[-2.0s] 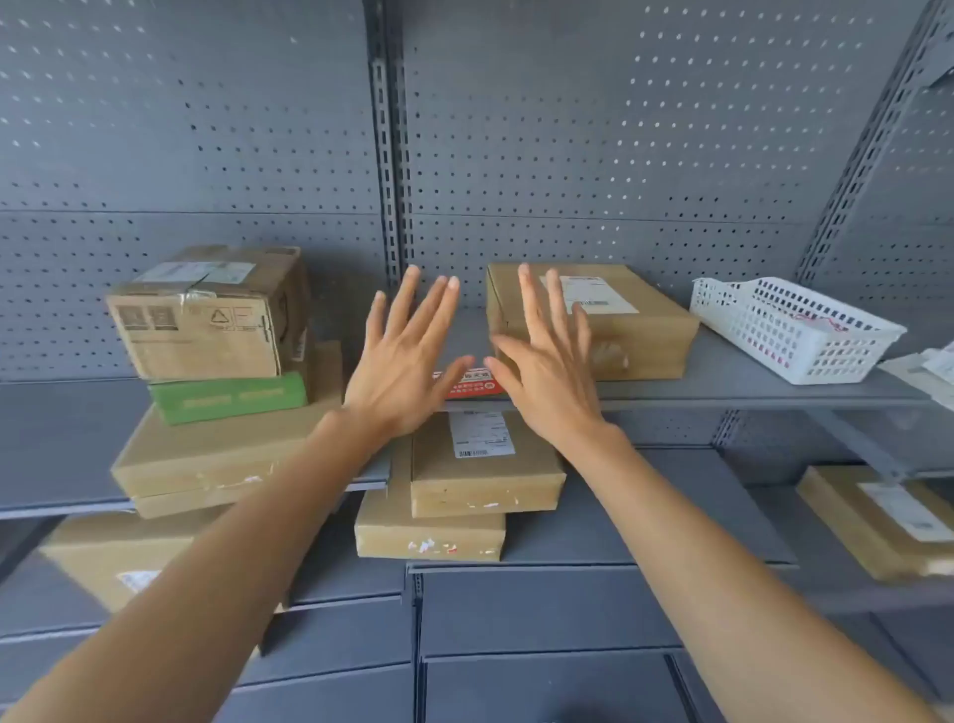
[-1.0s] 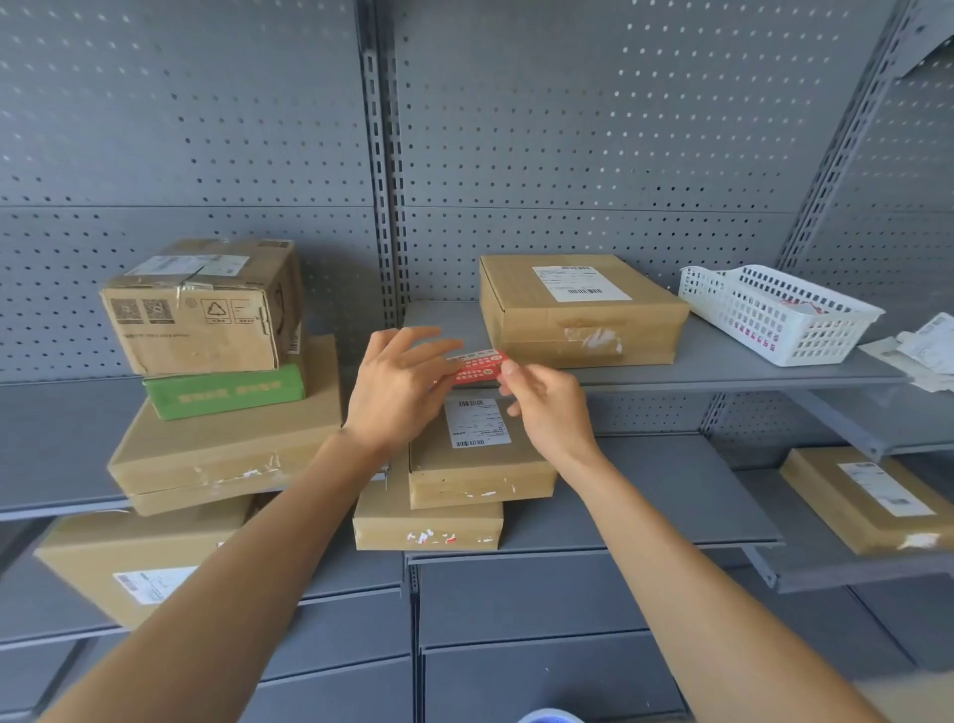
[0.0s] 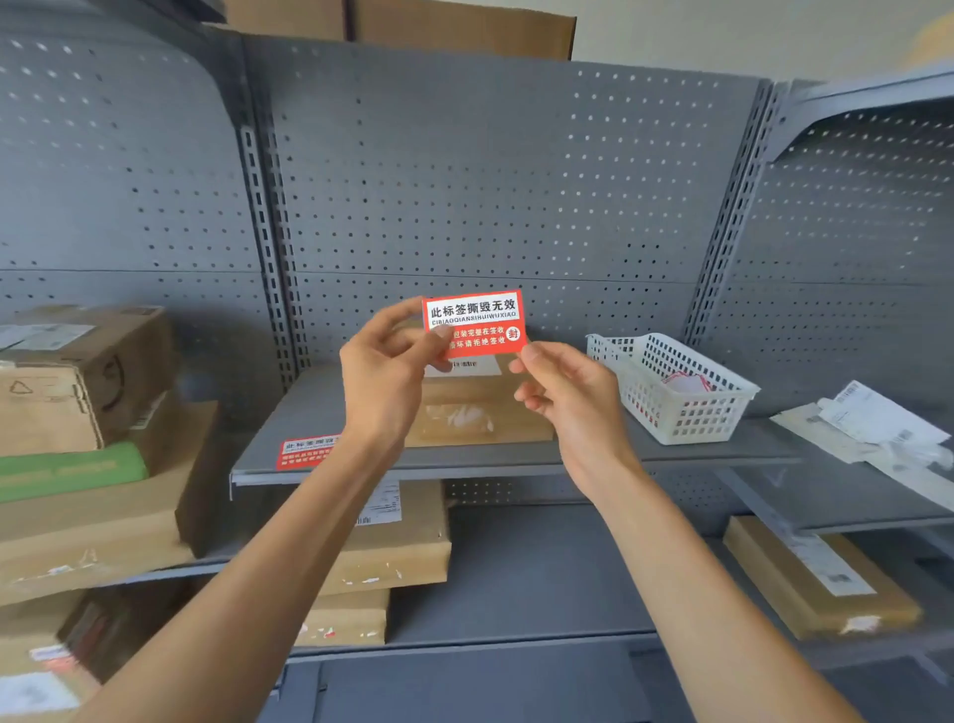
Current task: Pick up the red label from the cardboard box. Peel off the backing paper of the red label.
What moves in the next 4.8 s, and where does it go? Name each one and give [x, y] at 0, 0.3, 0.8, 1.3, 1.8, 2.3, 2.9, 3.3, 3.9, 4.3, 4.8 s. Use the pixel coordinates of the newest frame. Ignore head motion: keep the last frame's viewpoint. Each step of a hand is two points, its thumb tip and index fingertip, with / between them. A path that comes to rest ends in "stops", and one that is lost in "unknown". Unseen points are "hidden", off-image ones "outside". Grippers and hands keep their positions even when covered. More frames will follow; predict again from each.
red and white seal label: [475, 323] [482, 317] [476, 326] [487, 320] [489, 350] [495, 371] [487, 336] [462, 308] [443, 324] [454, 349] [465, 342]
white backing paper with red edge: hidden hidden hidden hidden hidden hidden [511, 330] [527, 320] [554, 322] [581, 313] [610, 289]
left hand: [444, 328]/[431, 306] [454, 319]/[437, 297] [448, 327]/[432, 305] [503, 339]/[503, 332] [497, 340]/[503, 339] [500, 345]/[506, 353] [465, 331]/[478, 345] [414, 313]/[431, 322] [389, 315]/[404, 330] [408, 334]/[417, 351] [415, 337]/[424, 352]
right hand: [526, 353]/[514, 357] [535, 351]/[524, 355] [520, 357]/[508, 357] [516, 339]/[501, 344] [516, 341]/[502, 347] [517, 352]/[512, 362] [532, 351]/[527, 354] [567, 351]/[561, 351] [602, 346]/[595, 345] [632, 334]/[623, 332] [661, 315]/[650, 313]

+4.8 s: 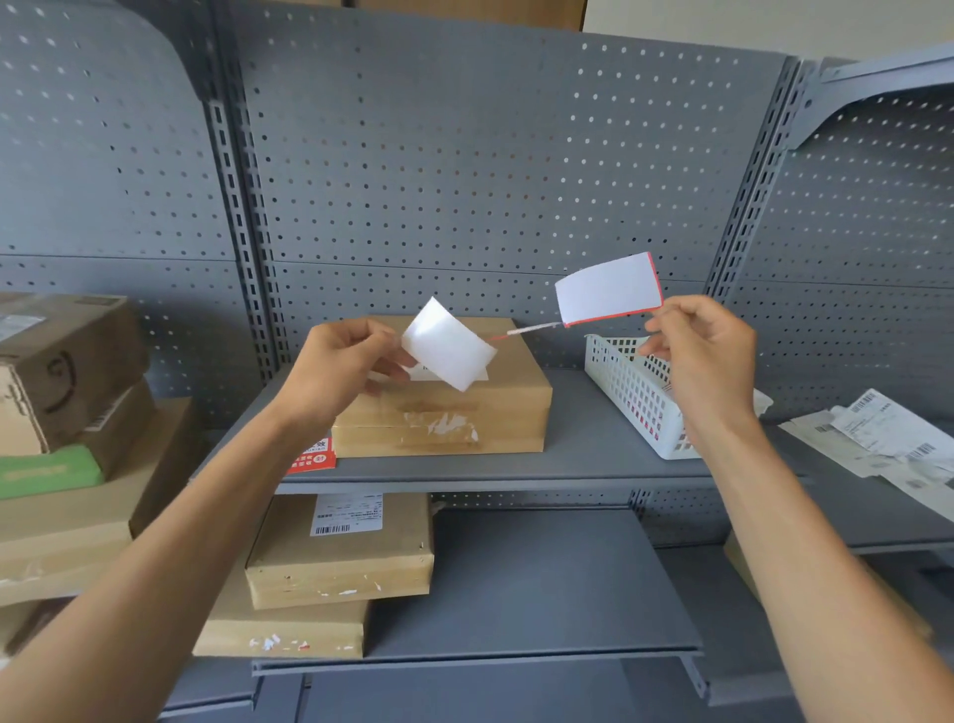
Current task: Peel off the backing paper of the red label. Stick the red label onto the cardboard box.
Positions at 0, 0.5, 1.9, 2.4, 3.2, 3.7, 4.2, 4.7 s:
red and white seal label: [447, 344] [439, 372] [428, 364] [448, 315] [452, 316] [446, 360] [443, 423] [438, 436]
left hand: [390, 339]/[400, 355] [392, 348]/[399, 369] [386, 337]/[395, 360] [425, 306]/[428, 329] [445, 333]/[431, 319] [396, 336]/[388, 340] [400, 406]/[400, 420] [397, 423]/[395, 437]
right hand: [665, 321]/[652, 318] [674, 322]/[662, 320] [742, 380]/[746, 379] [536, 302]/[536, 326] [501, 326]/[494, 342] [494, 365]/[488, 378] [488, 428]/[482, 440] [479, 438]/[473, 450]

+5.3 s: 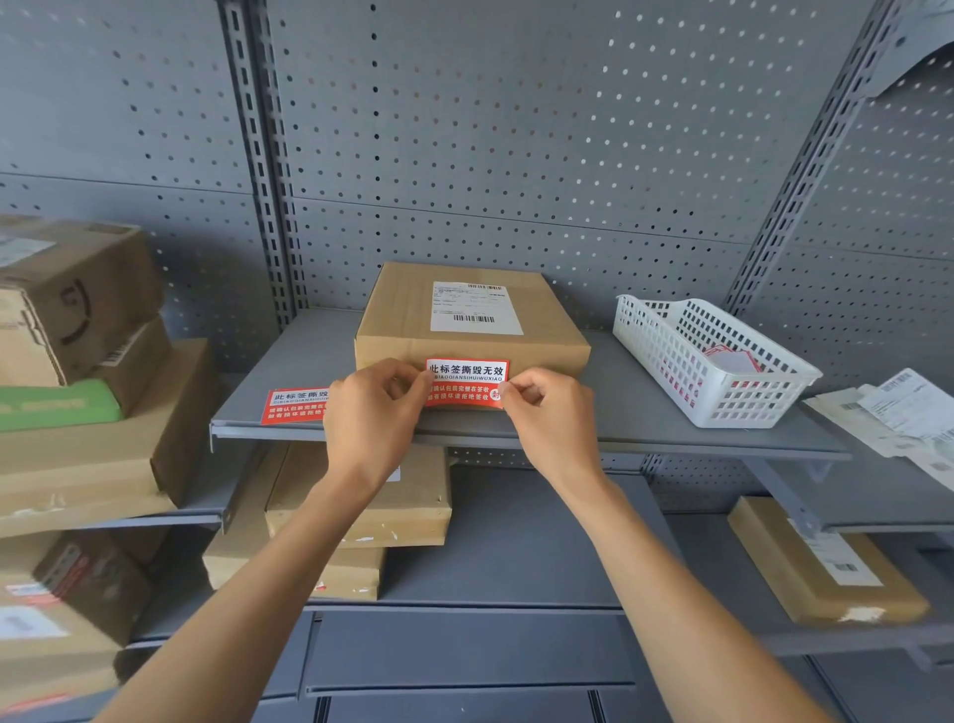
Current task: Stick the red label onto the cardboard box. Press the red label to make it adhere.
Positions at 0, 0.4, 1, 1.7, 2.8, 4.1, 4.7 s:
red and white seal label: [467, 383] [466, 381] [461, 380] [463, 368] [468, 319] [464, 296] [463, 293]
flat cardboard box with shipping label: [471, 332] [471, 332] [471, 332] [468, 326] [468, 314] [462, 292] [457, 288]
left hand: [427, 366]/[424, 384] [427, 362]/[424, 385] [391, 357]/[374, 340] [426, 328]/[396, 283] [398, 278]/[390, 225] [421, 311]/[397, 223] [429, 308]/[394, 227]
right hand: [506, 388]/[502, 405] [505, 384]/[501, 402] [540, 376]/[562, 368] [482, 338]/[548, 305] [531, 284]/[552, 251] [512, 315]/[552, 234] [474, 312]/[541, 232]

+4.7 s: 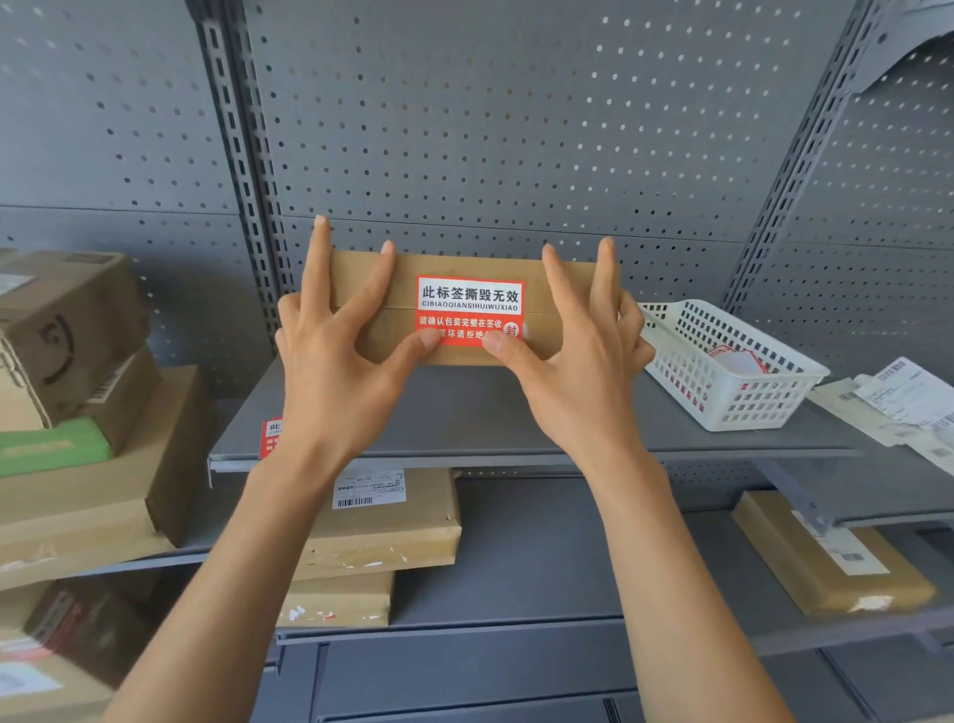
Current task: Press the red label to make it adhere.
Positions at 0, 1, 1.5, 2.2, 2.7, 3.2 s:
red and white seal label: [470, 312] [460, 331] [463, 326] [459, 326] [464, 360] [465, 397]
flat cardboard box with shipping label: [467, 309] [460, 328] [462, 323] [458, 323] [465, 339] [463, 346]
left hand: [436, 329]/[396, 247] [406, 286]/[366, 248] [429, 300]/[362, 231] [428, 343]/[379, 246] [420, 392]/[397, 295] [431, 422]/[410, 344]
right hand: [482, 330]/[546, 245] [516, 291]/[549, 278] [487, 311]/[546, 261] [494, 347]/[544, 260] [531, 382]/[546, 306] [530, 407]/[533, 347]

